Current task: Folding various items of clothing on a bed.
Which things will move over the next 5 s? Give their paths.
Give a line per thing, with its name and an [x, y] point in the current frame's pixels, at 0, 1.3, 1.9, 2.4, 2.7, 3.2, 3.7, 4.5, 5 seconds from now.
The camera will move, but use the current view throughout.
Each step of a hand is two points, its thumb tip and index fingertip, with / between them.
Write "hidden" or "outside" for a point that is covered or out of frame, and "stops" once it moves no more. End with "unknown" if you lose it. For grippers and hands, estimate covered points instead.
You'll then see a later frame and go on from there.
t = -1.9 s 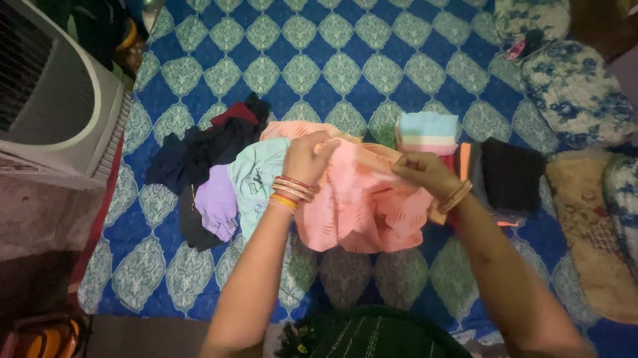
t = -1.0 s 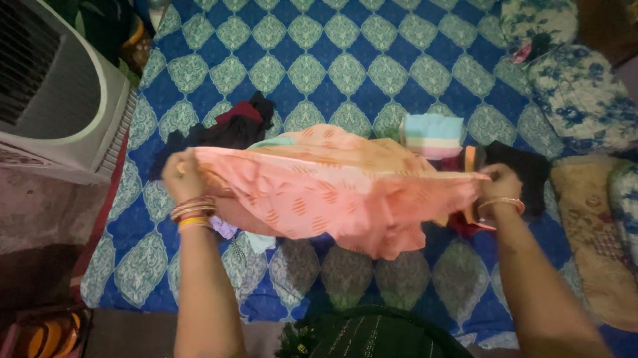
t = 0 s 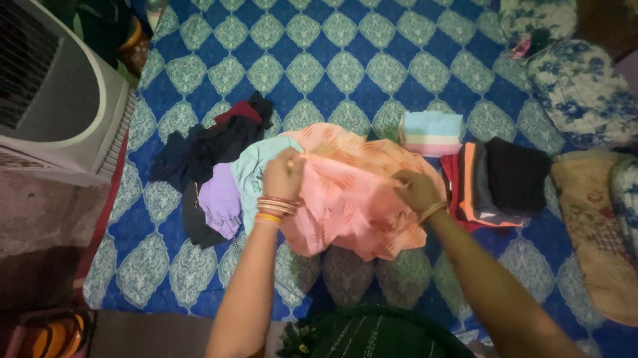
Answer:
peach patterned saree with gold border: [354, 192] [359, 197] [349, 195] [349, 194] [357, 200] [343, 193] [312, 185] [305, 199] [347, 200]
left hand: [302, 157]/[298, 159] [341, 194]/[334, 191] [286, 166]/[286, 175] [299, 175]/[297, 175] [347, 199]/[346, 195] [291, 166]/[284, 178] [166, 152]/[176, 170] [132, 175]/[144, 181] [357, 203]/[353, 174]
right hand: [396, 188]/[392, 180] [367, 194]/[365, 190] [409, 183]/[413, 183] [387, 189]/[384, 187] [346, 196]/[341, 194] [407, 179]/[408, 171] [441, 171]/[444, 165] [480, 166]/[478, 172] [358, 190]/[355, 180]

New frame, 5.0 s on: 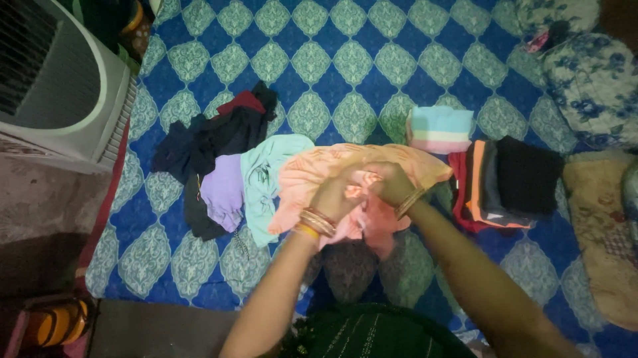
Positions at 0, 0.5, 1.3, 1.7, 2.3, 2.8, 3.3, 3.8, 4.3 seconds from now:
peach patterned saree with gold border: [354, 191] [344, 189] [337, 190] [346, 191] [359, 190] [353, 194] [355, 197] [340, 193] [340, 177]
left hand: [365, 194]/[361, 164] [281, 152]/[282, 153] [236, 162]/[242, 168] [289, 179]/[291, 175] [363, 205]/[361, 189] [315, 201]/[326, 188] [330, 217]/[347, 206] [204, 163]/[210, 158] [191, 189]/[193, 185]
right hand: [365, 182]/[362, 172] [429, 167]/[429, 165] [466, 180]/[476, 181] [444, 167]/[443, 162] [351, 232]/[348, 202] [357, 239]/[351, 217] [351, 262]/[342, 240] [439, 193]/[434, 172] [400, 208]/[391, 195]

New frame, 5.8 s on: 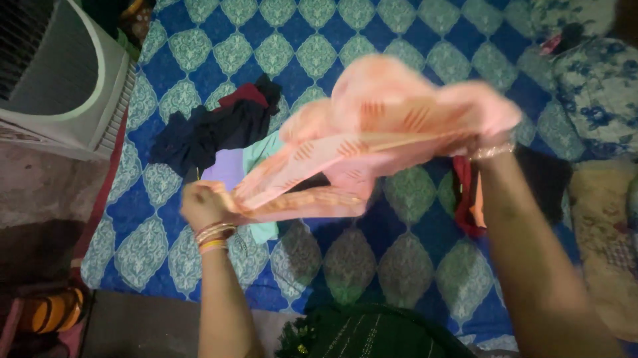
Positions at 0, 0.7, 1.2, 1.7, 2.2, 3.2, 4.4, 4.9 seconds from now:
peach patterned saree with gold border: [364, 134] [351, 192] [358, 191] [370, 187] [360, 168] [371, 177] [366, 174] [373, 172]
left hand: [208, 186]/[211, 188] [298, 200]/[297, 204] [329, 197]/[332, 175] [361, 211]/[361, 211] [334, 201]/[334, 202] [329, 207]/[330, 210] [290, 175]/[300, 169] [284, 154]/[293, 151]
right hand: [444, 143]/[446, 132] [374, 198]/[373, 187] [362, 213]/[363, 197] [378, 186]/[366, 190] [361, 138]/[365, 147] [358, 189]/[358, 187] [337, 195]/[327, 172] [347, 204]/[346, 197]

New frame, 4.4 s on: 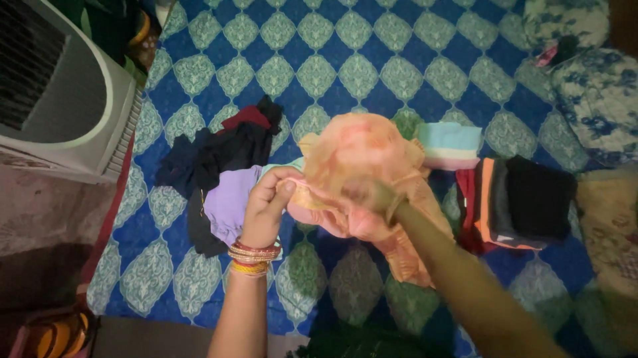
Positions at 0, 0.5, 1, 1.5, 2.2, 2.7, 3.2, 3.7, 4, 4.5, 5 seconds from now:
peach patterned saree with gold border: [367, 184] [373, 182] [372, 178] [380, 182] [360, 185] [376, 162] [375, 198] [379, 202] [384, 197] [395, 200] [399, 202]
left hand: [292, 185]/[301, 179] [286, 165]/[294, 162] [276, 124]/[283, 117] [309, 113]/[318, 111] [197, 138]/[195, 133] [142, 158]/[137, 155] [174, 167]/[176, 162] [187, 173]/[190, 169] [340, 204]/[342, 194] [391, 239]/[388, 224] [365, 202]/[364, 198]
right hand: [339, 206]/[328, 185] [349, 216]/[348, 209] [385, 209]/[385, 202] [354, 211]/[366, 188] [437, 185]/[437, 185] [493, 107]/[496, 116] [458, 190]/[457, 181] [468, 193]/[469, 189] [399, 218]/[400, 214] [385, 236]/[383, 230] [399, 233]/[405, 218]

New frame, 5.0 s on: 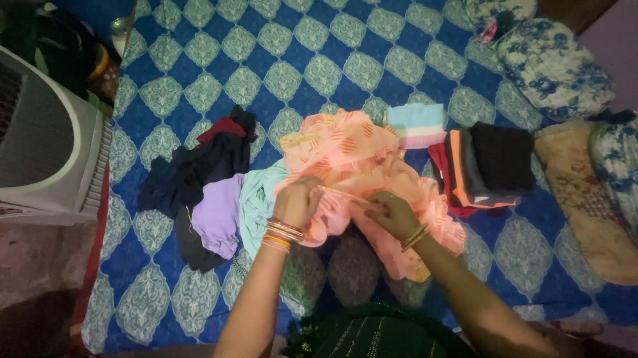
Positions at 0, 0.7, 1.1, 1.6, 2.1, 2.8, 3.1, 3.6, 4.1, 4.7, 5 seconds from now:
peach patterned saree with gold border: [359, 186] [357, 182] [347, 180] [333, 179] [330, 180] [326, 185] [330, 185] [328, 186] [329, 185] [348, 175] [353, 175]
left hand: [323, 190]/[322, 187] [302, 177]/[301, 173] [259, 172]/[260, 165] [225, 196]/[232, 184] [237, 207]/[242, 194] [183, 199]/[184, 192] [170, 200]/[170, 194] [186, 193]/[187, 198] [180, 195]/[181, 198] [315, 201]/[320, 198] [355, 213]/[351, 185]
right hand: [366, 215]/[370, 200] [373, 230]/[370, 223] [383, 221]/[382, 215] [355, 206]/[354, 177] [344, 218]/[324, 198] [380, 217]/[378, 210] [382, 210]/[382, 207] [382, 217]/[389, 212] [394, 209]/[396, 204] [366, 201]/[367, 197] [352, 203]/[350, 196]

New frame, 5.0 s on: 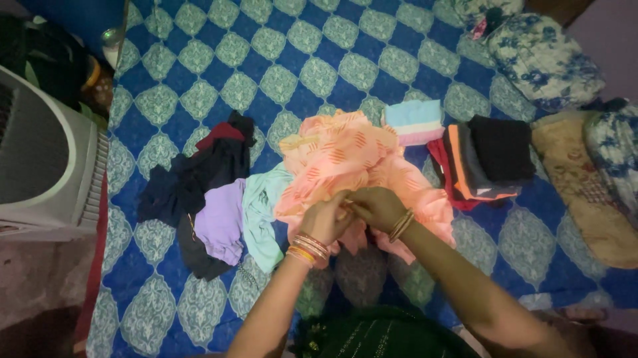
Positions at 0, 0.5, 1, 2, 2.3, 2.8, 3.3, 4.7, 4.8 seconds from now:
peach patterned saree with gold border: [351, 179] [349, 179] [347, 180] [324, 188] [326, 184] [343, 179] [345, 182] [339, 181] [340, 180]
left hand: [354, 216]/[350, 190] [317, 188]/[316, 186] [307, 182]/[306, 178] [189, 172]/[194, 174] [221, 165]/[227, 167] [283, 157]/[290, 156] [287, 160]/[296, 158] [332, 228]/[335, 205] [337, 228]/[341, 215]
right hand: [351, 206]/[348, 200] [359, 213]/[365, 211] [381, 194]/[377, 186] [378, 230]/[380, 222] [371, 231]/[369, 229] [345, 223]/[349, 212] [339, 226]/[350, 218] [348, 220]/[345, 214] [347, 223]/[343, 217]

